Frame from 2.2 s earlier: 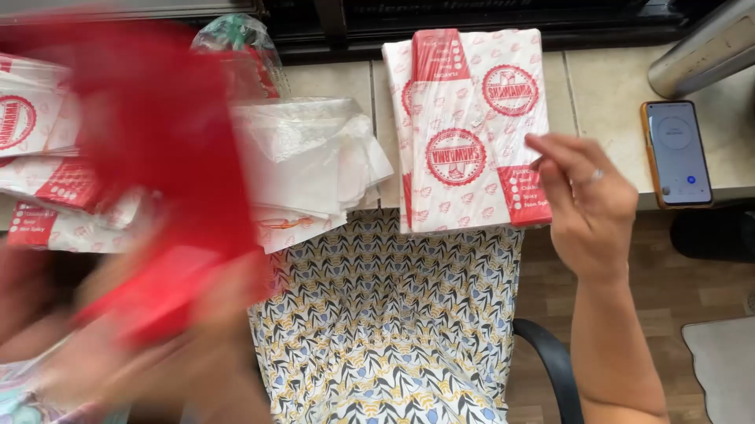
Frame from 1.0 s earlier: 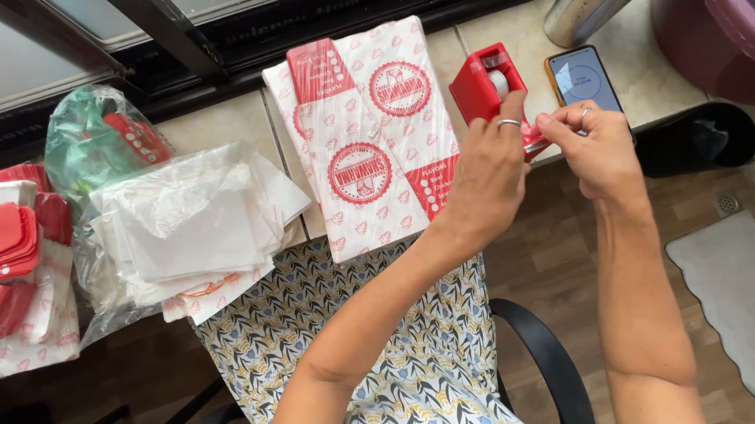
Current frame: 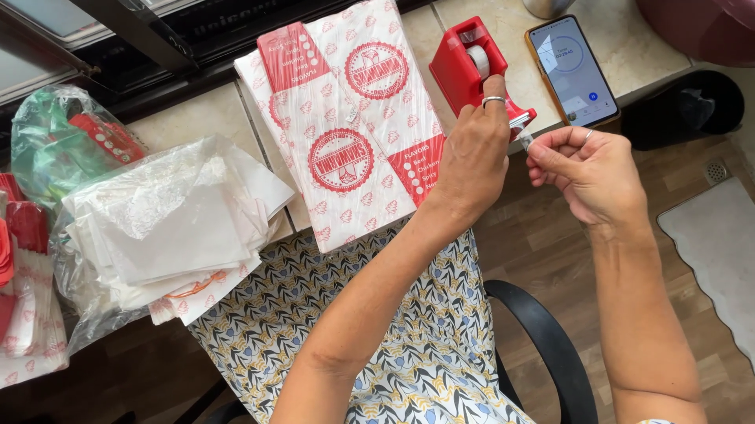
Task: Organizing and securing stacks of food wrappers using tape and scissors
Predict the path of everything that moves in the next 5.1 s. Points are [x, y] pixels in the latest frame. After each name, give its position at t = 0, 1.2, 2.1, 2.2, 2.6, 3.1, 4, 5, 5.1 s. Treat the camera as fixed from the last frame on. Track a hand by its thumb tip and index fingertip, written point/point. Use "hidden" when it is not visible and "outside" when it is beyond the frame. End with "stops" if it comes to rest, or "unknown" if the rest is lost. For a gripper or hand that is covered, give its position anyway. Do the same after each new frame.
red tape dispenser: [474, 73] [501, 87] stops
plastic-wrapped pack of shawarma wrappers: [354, 120] [354, 120] [354, 120] [354, 120] [354, 120] [354, 120] [364, 120] [301, 142] [248, 159]
piece of clear tape: [525, 138] [353, 83] [340, 103] [340, 103] [339, 90] hidden hidden hidden hidden
left hand: [490, 131]/[498, 79] [325, 85]/[323, 101] [337, 119]/[316, 96] [334, 119]/[314, 98] [326, 107]/[315, 77] [334, 105]/[348, 62] [299, 81]/[326, 20] [233, 195]/[248, 179] [168, 231]/[163, 197]
right hand: [529, 150]/[534, 150] [383, 76]/[380, 73] [355, 102]/[352, 83] [357, 104]/[353, 80] [353, 105]/[355, 89] [356, 120]/[362, 112] [380, 131]/[387, 119] [387, 142]/[398, 96] [350, 149]/[366, 104]

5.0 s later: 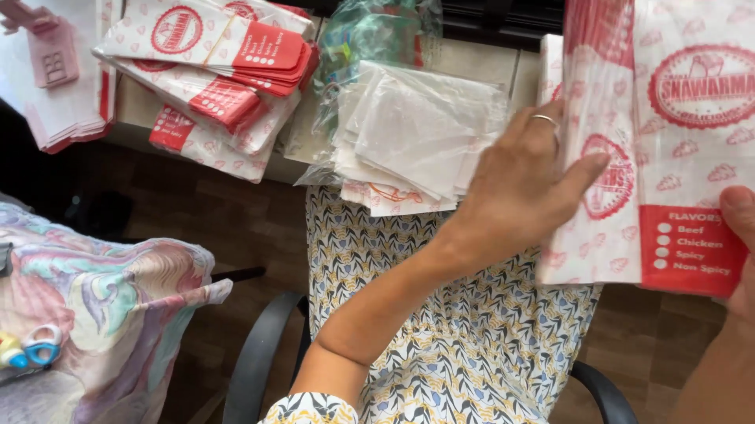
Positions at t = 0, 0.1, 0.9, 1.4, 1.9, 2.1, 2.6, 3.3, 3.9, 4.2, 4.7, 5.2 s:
plastic-wrapped pack of shawarma wrappers: [655, 147] [608, 134] [225, 65] stops
clear bag of white papers: [419, 135] [419, 135] [419, 135] [430, 131] [435, 121] [432, 122] [433, 120] [432, 122] [434, 126] [443, 133] stops
narrow white paper strip: hidden hidden hidden hidden hidden hidden hidden hidden hidden [584, 155] [674, 169] [635, 184]
left hand: [606, 157]/[586, 149] [551, 153]/[514, 120] [202, 66]/[167, 55] [379, 159]/[413, 136] [396, 125]/[405, 105] [405, 127]/[398, 110] [376, 161]/[404, 100] [388, 173]/[404, 101] [378, 167]/[389, 101] [440, 144]/[455, 122] [667, 167]/[672, 158] [631, 184]/[610, 183]
right hand: [731, 195]/[727, 159] [689, 179]/[695, 147] [473, 117]/[480, 101] [482, 172]/[461, 154] [430, 168]/[436, 158] [440, 153]/[461, 176] [450, 147]/[434, 137] [416, 172]/[422, 150] [489, 143]/[486, 137] [607, 163]/[626, 147] [665, 201]/[686, 190] [659, 199]/[668, 186]

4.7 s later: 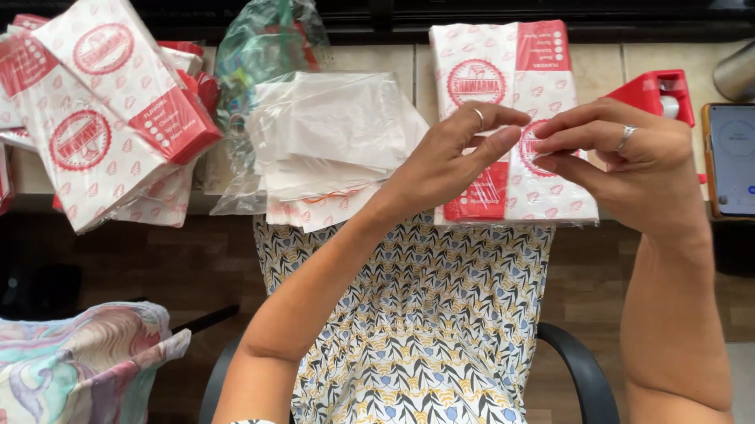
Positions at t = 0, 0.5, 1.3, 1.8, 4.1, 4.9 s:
narrow white paper strip: [525, 132] [512, 150] [504, 110] [486, 123] [463, 131] [506, 115]
left hand: [516, 131]/[529, 121] [510, 150]/[496, 153] [464, 109]/[467, 106] [462, 137]/[459, 123] unknown
right hand: [530, 161]/[541, 148] [538, 159]/[541, 146] [550, 102]/[553, 107] [536, 130]/[518, 105] [533, 130]/[543, 128] [576, 200]/[576, 198]

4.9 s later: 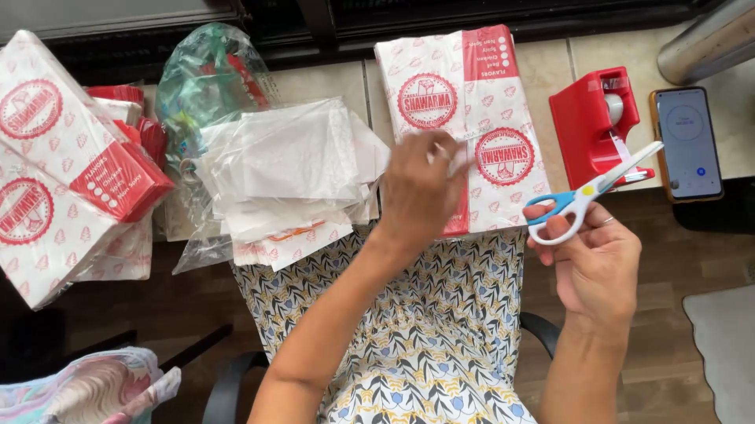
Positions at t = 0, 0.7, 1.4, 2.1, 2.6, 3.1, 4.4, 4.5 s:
blue and white scissors: [584, 198] [518, 211] [500, 211] [509, 212] [543, 221] [567, 164] [490, 215] [489, 216]
narrow white paper strip: [470, 139] [477, 147] [478, 169] [470, 157] [476, 152] [474, 185] [472, 179] [471, 179]
left hand: [479, 172]/[463, 153] [460, 146]/[462, 145] [478, 160]/[480, 166] [469, 155]/[477, 150] [483, 157]/[486, 132] [486, 185]/[484, 180] [475, 174]/[476, 177] [474, 175]/[475, 178]
right hand: [546, 218]/[547, 213] [523, 232]/[516, 214] [503, 228]/[501, 214] [515, 228]/[506, 216] [529, 234]/[529, 207] [508, 184]/[551, 168] [482, 238]/[480, 218] [482, 239]/[480, 218]

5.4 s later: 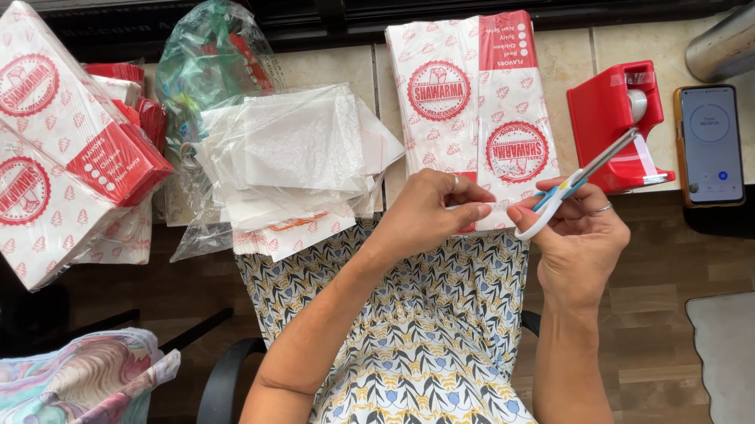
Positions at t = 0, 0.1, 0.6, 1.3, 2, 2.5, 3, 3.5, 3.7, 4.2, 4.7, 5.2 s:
blue and white scissors: [572, 186] [576, 184] [513, 231] [505, 219] [556, 218] [601, 134] [578, 47] [585, 44] [586, 58] [573, 72] stops
narrow white paper strip: [490, 206] [481, 204] [481, 169] [474, 182] [457, 166] [356, 120] [354, 115] hidden hidden hidden hidden hidden
left hand: [491, 209]/[493, 208] [486, 205]/[481, 210] [474, 170]/[477, 174] [483, 180]/[486, 183] [466, 161]/[466, 159] [363, 118]/[360, 114] [360, 114]/[354, 114] [375, 119]/[367, 116] [375, 127]/[371, 113] [396, 138]/[394, 127] [429, 172]/[426, 162] [495, 180]/[499, 159]
right hand: [508, 207]/[542, 190] [513, 206]/[546, 189] [505, 252]/[505, 233] [499, 242]/[497, 221] [537, 240]/[552, 208] [595, 161]/[610, 123] [559, 71]/[559, 75] [564, 61]/[564, 69] [573, 84]/[567, 74] [698, 142]/[693, 142] [654, 152]/[659, 162] [657, 158]/[665, 165]

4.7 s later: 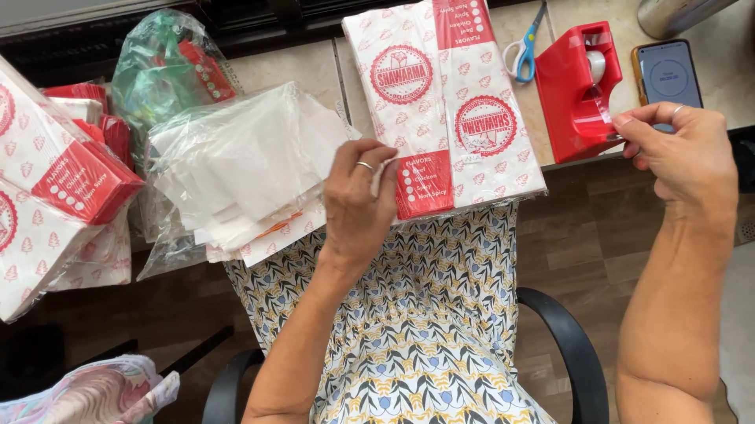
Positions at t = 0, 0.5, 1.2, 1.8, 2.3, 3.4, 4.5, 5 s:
piece of clear tape: hidden hidden hidden hidden hidden [610, 161] [454, 94] [446, 85]
left hand: [395, 159]/[391, 150] [463, 161]/[464, 138] [460, 130]/[449, 126] [441, 85]/[450, 79] [447, 80]/[453, 76] [553, 155]/[561, 159] [452, 95]/[444, 106] [435, 90]/[422, 112]
right hand: [616, 116]/[623, 125] [619, 121]/[628, 127] [636, 134]/[641, 142] [636, 140]/[641, 143] [633, 140]/[638, 144] [612, 166]/[617, 168] [469, 91]/[464, 88] [455, 81]/[457, 62]

